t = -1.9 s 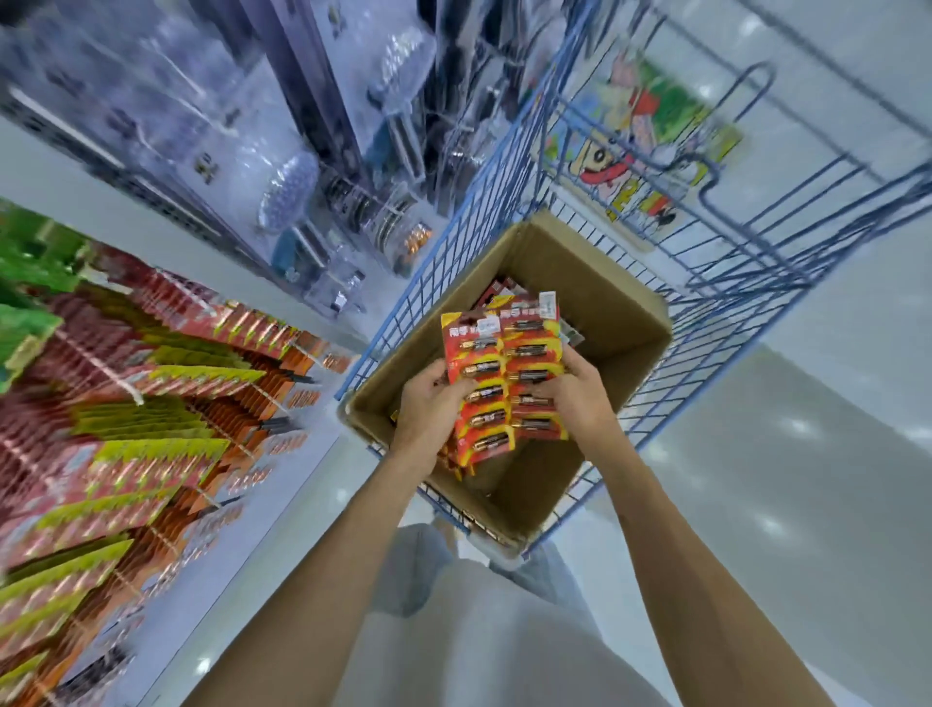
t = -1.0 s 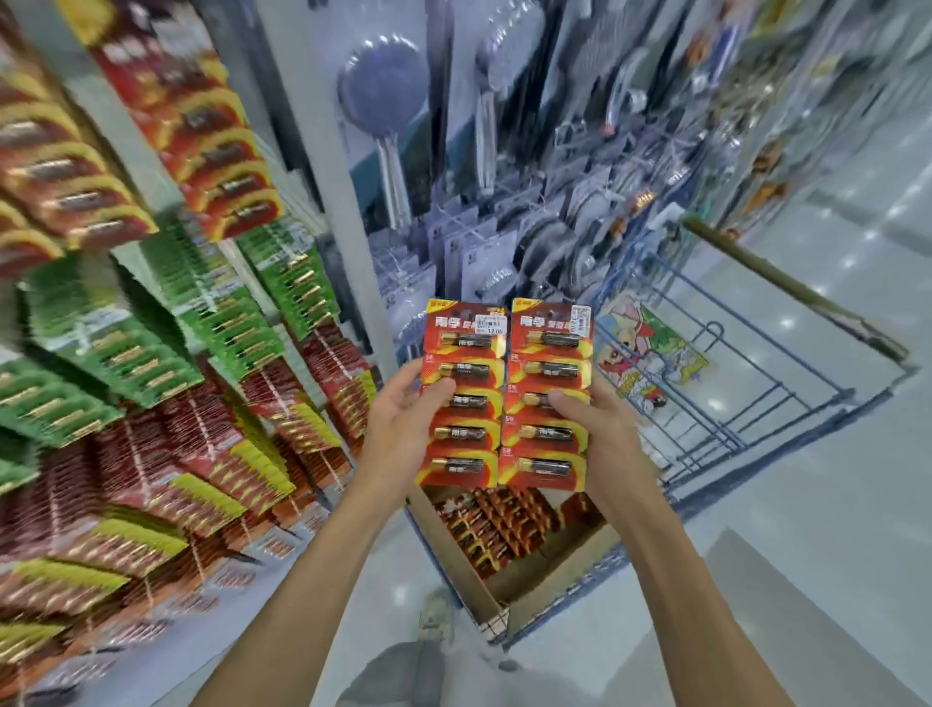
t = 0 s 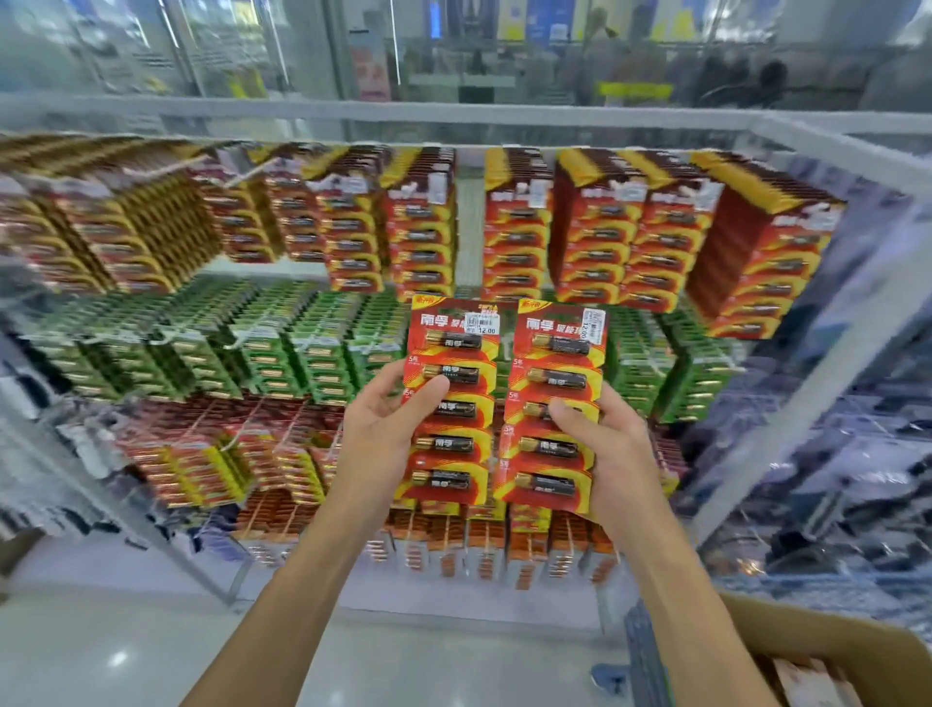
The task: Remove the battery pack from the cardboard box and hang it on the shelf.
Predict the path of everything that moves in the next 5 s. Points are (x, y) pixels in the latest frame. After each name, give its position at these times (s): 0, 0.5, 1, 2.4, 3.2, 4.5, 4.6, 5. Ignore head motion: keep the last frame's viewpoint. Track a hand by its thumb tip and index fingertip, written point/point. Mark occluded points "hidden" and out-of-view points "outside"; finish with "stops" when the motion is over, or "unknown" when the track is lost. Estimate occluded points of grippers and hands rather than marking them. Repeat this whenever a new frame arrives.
red and yellow battery pack: (447, 401) (274, 335) (319, 261) (332, 249) (345, 237) stops
red and yellow battery pack: (552, 407) (364, 346) (394, 273) (409, 263) (424, 249) stops
left hand: (435, 382)/(435, 361) (266, 321)/(273, 304) (310, 255)/(316, 239) (325, 234)/(329, 230) (336, 235)/(332, 247) (333, 435)/(337, 414) (356, 461)/(362, 438) (535, 568)/(538, 536)
right hand: (542, 400)/(538, 375) (352, 337)/(360, 314) (396, 267)/(398, 241) (408, 249)/(414, 236) (417, 249)/(429, 265) (412, 454)/(449, 435) (428, 485)/(468, 466) (624, 634)/(655, 614)

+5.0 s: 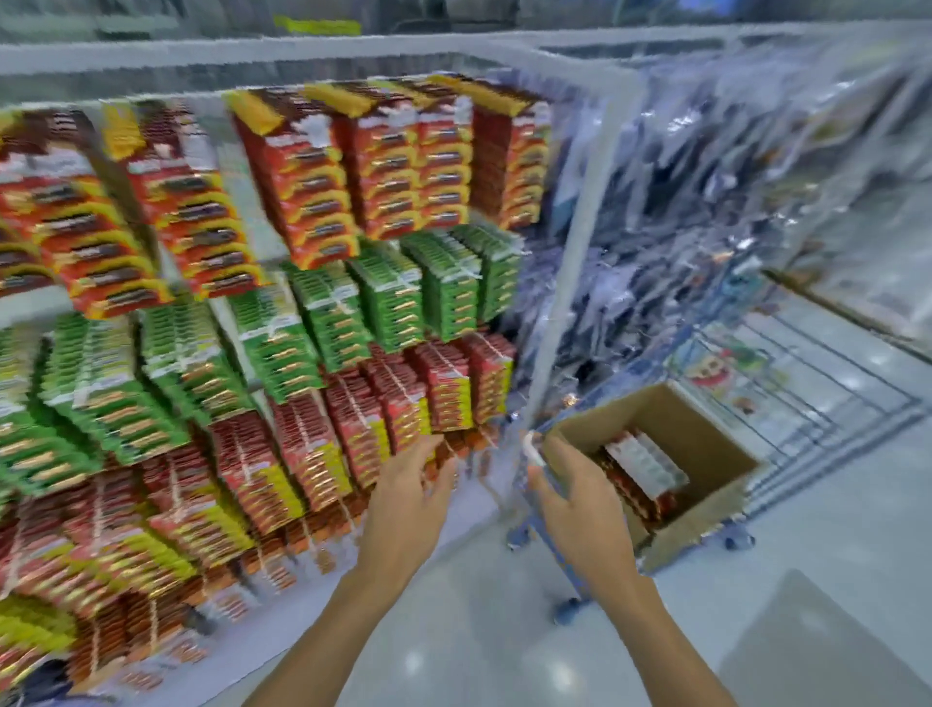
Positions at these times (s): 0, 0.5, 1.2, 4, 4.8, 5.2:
red and yellow battery pack: hidden hidden hidden (603, 503) (614, 491) (624, 462)
red and yellow battery pack: hidden hidden hidden (642, 475) (636, 479) (661, 450)
left hand: (460, 462)/(448, 440) (653, 470)/(633, 453) (650, 430)/(637, 429) (579, 464)/(578, 485) (603, 459)/(604, 474) (618, 427)/(620, 442)
right hand: (540, 461)/(549, 439) (715, 489)/(722, 475) (692, 446)/(698, 443) (654, 488)/(663, 506) (648, 494)/(648, 498) (670, 469)/(656, 451)

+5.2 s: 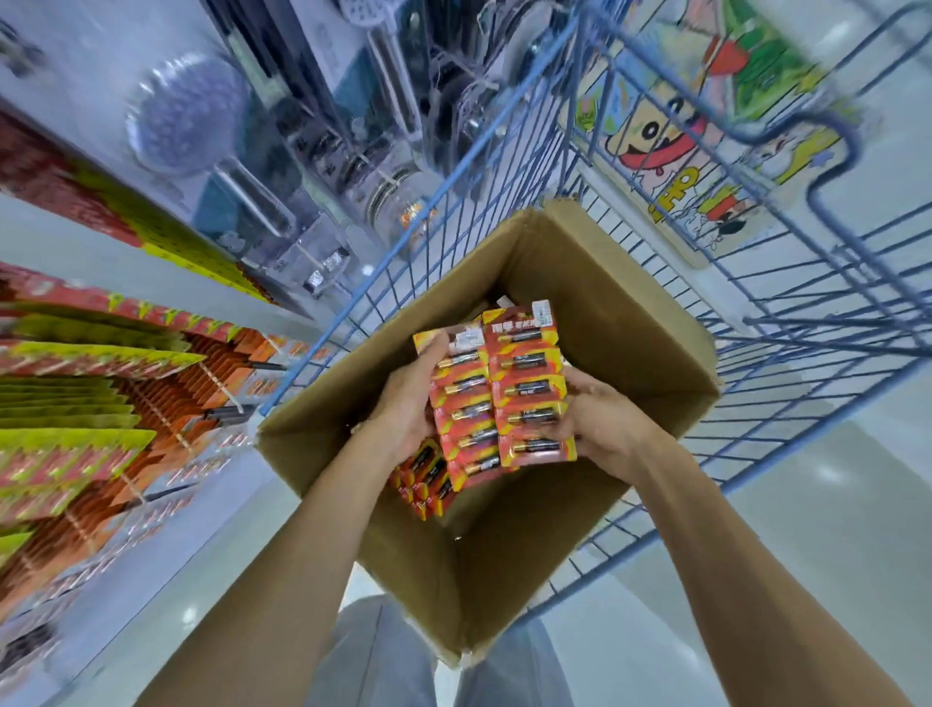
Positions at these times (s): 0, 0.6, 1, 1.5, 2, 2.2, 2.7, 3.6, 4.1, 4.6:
red and yellow battery pack: (463, 408) (417, 446) (162, 652) hidden hidden hidden hidden hidden hidden hidden
red and yellow battery pack: (530, 385) (569, 433) (395, 690) hidden hidden hidden hidden hidden hidden hidden
left hand: (449, 338)/(463, 354) (438, 486)/(451, 414) outside/(126, 601) unknown
right hand: (540, 436)/(521, 386) (562, 560)/(553, 402) outside/(291, 632) unknown

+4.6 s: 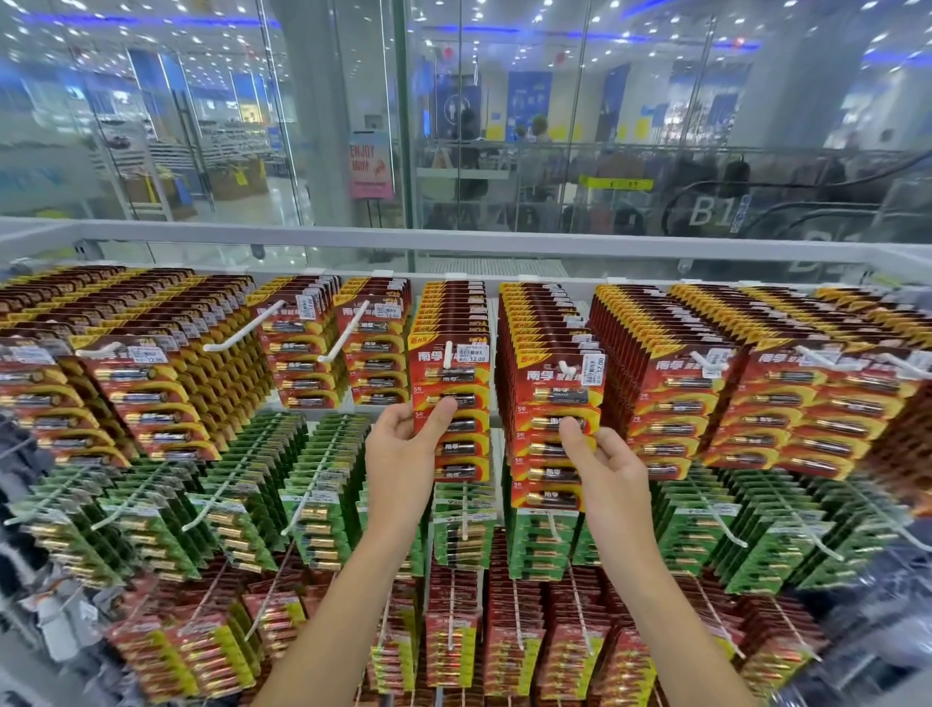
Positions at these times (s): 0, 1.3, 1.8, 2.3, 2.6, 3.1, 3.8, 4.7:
left hand: (452, 393)/(434, 409) outside/(456, 646) outside outside outside outside outside outside
right hand: (566, 419)/(560, 415) outside/(658, 677) outside outside outside outside outside outside

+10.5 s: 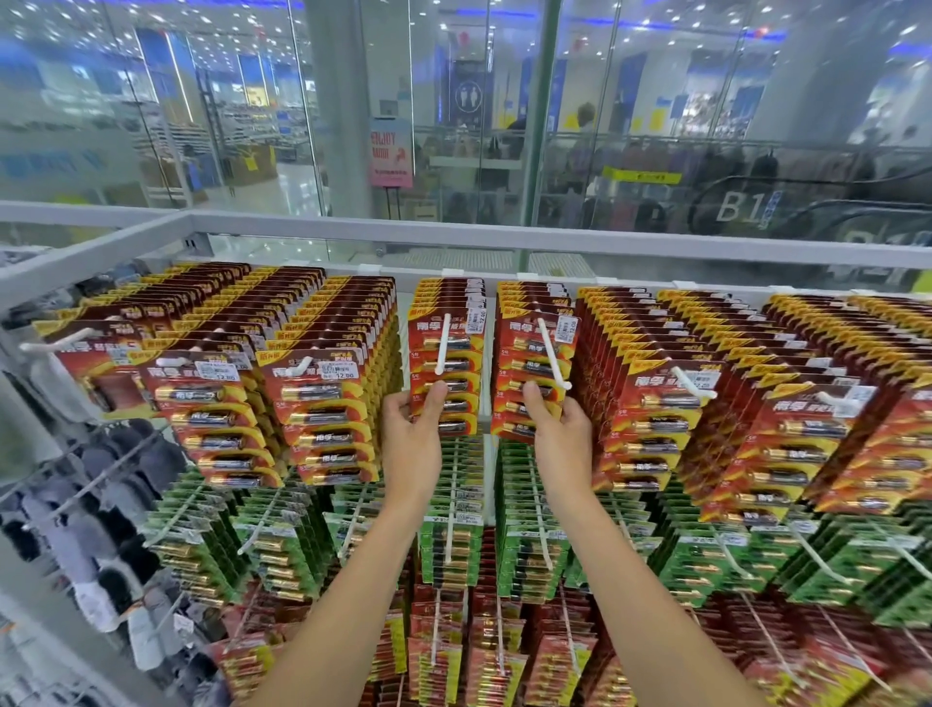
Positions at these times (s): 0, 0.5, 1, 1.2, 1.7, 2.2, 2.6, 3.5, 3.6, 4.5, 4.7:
left hand: (440, 379)/(423, 391) (450, 437)/(414, 429) (501, 570)/(478, 529) (568, 618)/(539, 575) outside outside outside outside outside outside outside
right hand: (531, 374)/(536, 388) (522, 443)/(549, 440) (589, 576)/(611, 531) (729, 677)/(745, 626) outside outside outside outside outside outside outside

